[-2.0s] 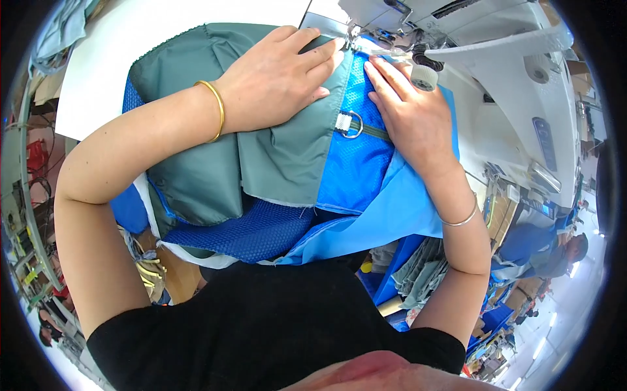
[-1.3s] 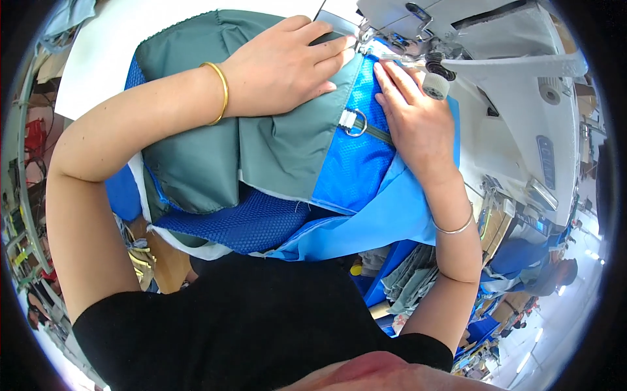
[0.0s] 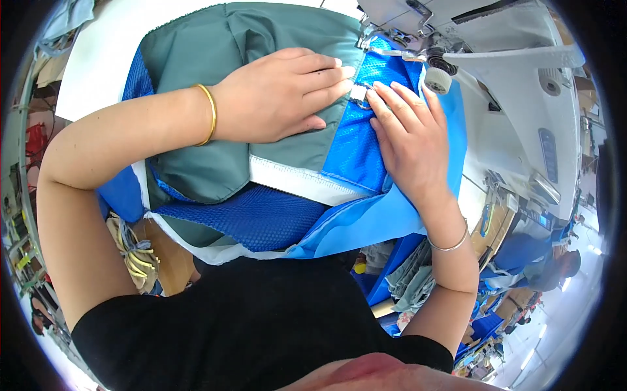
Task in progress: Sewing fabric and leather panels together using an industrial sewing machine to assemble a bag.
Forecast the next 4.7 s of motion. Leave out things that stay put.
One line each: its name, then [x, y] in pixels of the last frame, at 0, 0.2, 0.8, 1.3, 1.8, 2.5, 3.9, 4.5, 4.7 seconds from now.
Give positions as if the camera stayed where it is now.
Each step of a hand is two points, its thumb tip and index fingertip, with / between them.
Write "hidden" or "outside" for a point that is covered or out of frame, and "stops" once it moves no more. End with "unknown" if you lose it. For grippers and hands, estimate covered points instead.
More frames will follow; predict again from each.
grey-green and blue bag assembly: [294, 137] [294, 130] [299, 120] [298, 115] [299, 117] [300, 117] [298, 110] [295, 103] [295, 108]
left hand: [316, 121]/[350, 86] [320, 111]/[354, 78] [329, 91]/[355, 60] [331, 90]/[347, 64] [332, 93]/[353, 64] [334, 91]/[344, 64] [329, 81]/[343, 64] [332, 75]/[347, 53] [311, 109]/[338, 71]
right hand: [376, 121]/[371, 95] [382, 112]/[375, 84] [397, 93]/[380, 70] [395, 108]/[383, 79] [398, 52]/[386, 64] [382, 52]/[378, 63] [367, 113]/[376, 72] [370, 104]/[381, 65] [358, 118]/[378, 74]

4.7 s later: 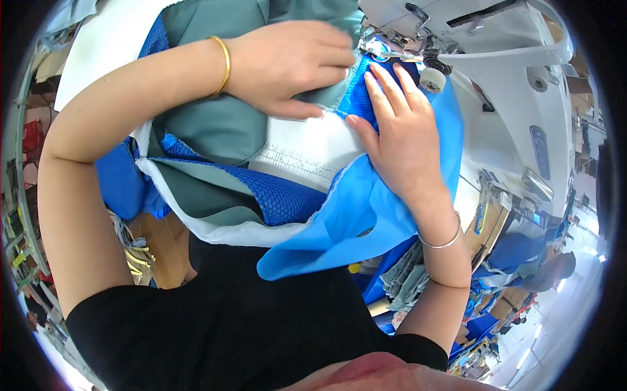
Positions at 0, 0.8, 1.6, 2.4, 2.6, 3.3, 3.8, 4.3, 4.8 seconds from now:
grey-green and blue bag assembly: [294, 106] [294, 107] [297, 105] [289, 99] [291, 96] [277, 120] [287, 115] [282, 119] [295, 109]
left hand: [310, 107]/[337, 70] [296, 86]/[339, 67] [305, 86]/[340, 76] [310, 81]/[340, 81] [305, 82]/[338, 82] [311, 75]/[341, 69] [319, 75]/[342, 68] [311, 81]/[340, 75] [319, 60]/[344, 57]
right hand: [356, 116]/[376, 74] [362, 106]/[377, 68] [365, 121]/[365, 94] [371, 110]/[366, 89] [370, 111]/[374, 79] [375, 106]/[376, 77] [378, 99]/[378, 73] [385, 110]/[371, 85] [396, 92]/[375, 67]

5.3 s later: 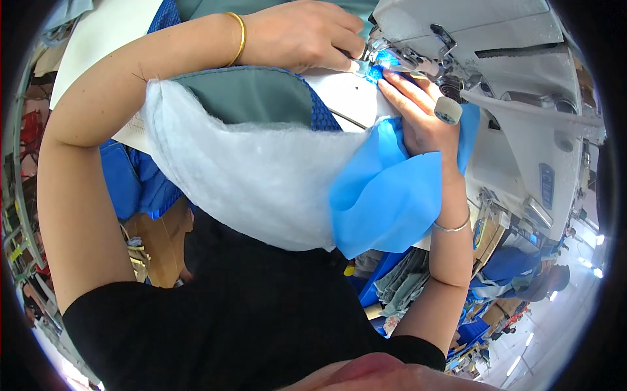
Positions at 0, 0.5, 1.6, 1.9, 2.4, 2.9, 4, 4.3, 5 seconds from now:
grey-green and blue bag assembly: [299, 117] [302, 119] [304, 189] [298, 286] [359, 220] [359, 335] [381, 342] [380, 335] [444, 346]
left hand: [322, 61]/[345, 63] [337, 52]/[351, 48] [327, 80]/[357, 46] [331, 74]/[352, 39] [330, 52]/[354, 31] [330, 192]/[358, 139] [441, 258]/[456, 245] [445, 263]/[455, 254] [388, 225]/[414, 210]
right hand: [402, 107]/[378, 82] [410, 111]/[400, 85] [387, 131]/[397, 99] [394, 145]/[411, 111] [443, 159]/[443, 127] [398, 254]/[435, 216] [466, 274]/[462, 254] [465, 280]/[460, 259] [499, 351]/[509, 342]

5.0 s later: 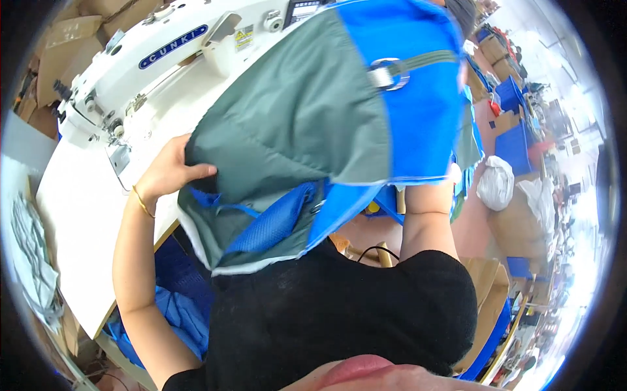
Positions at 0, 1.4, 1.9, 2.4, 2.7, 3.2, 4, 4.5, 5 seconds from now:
grey-green and blue bag assembly: [328, 132] [385, 117] [323, 202] [437, 146] [483, 163] [482, 142] [475, 99] hidden hidden
left hand: [215, 169]/[219, 144] [292, 51]/[322, 50] [247, 84]/[264, 63] [288, 85]/[304, 98] [287, 136]/[284, 134] [244, 177]/[257, 147] [251, 171]/[255, 154] outside outside
right hand: [457, 45]/[447, 31] [507, 99]/[493, 79] [296, 215]/[277, 190] [566, 189]/[565, 154] unknown

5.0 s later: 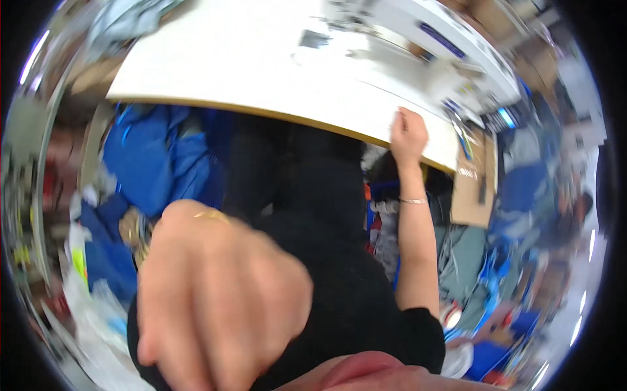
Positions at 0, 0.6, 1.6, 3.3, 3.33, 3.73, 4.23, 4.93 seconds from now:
grey-green fabric panel: hidden hidden [496, 250] [355, 160] [351, 158] [354, 111] [351, 117] [349, 110]
left hand: [176, 368]/[211, 386] [226, 160]/[220, 154] [309, 140]/[340, 112] [179, 25]/[191, 10] [194, 42]/[205, 28] [167, 160]/[164, 155] [158, 168]/[157, 150] [143, 163]/[137, 154]
right hand: [398, 115]/[399, 109] [378, 173]/[374, 161] [507, 266]/[501, 268] [362, 103]/[362, 84] [364, 103]/[364, 84] [369, 98]/[371, 81] [377, 101]/[376, 87] [350, 111]/[355, 96]

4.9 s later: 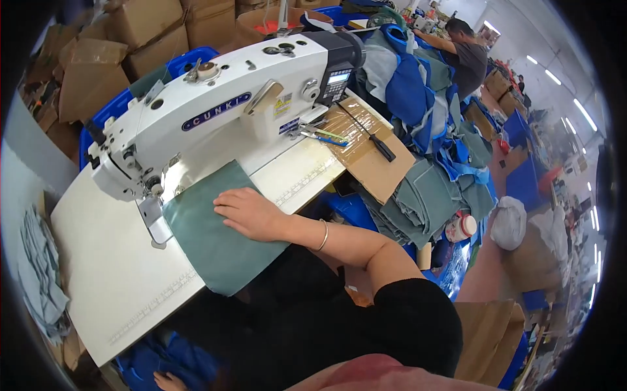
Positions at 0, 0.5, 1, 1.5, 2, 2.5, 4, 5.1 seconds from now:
grey-green fabric panel: [223, 230] [218, 228] [216, 227] [219, 227] [226, 218] [227, 223] [178, 216] [178, 216]
rounded blue mesh panel: hidden hidden [141, 258] [146, 265] [140, 283] [139, 285] [207, 248] [201, 247]
left hand: [163, 374]/[153, 373] [121, 384]/[115, 378] [195, 296]/[193, 293] [182, 277]/[153, 240] [167, 270]/[140, 245] [197, 321]/[163, 279] [198, 289]/[198, 295] [240, 280]/[243, 276]
right hand: [226, 225]/[217, 211] [222, 223]/[215, 210] [221, 224]/[215, 212] [224, 224]/[216, 211] [231, 213]/[221, 201] [226, 221]/[211, 208] [267, 202]/[259, 201] [212, 195]/[198, 176]

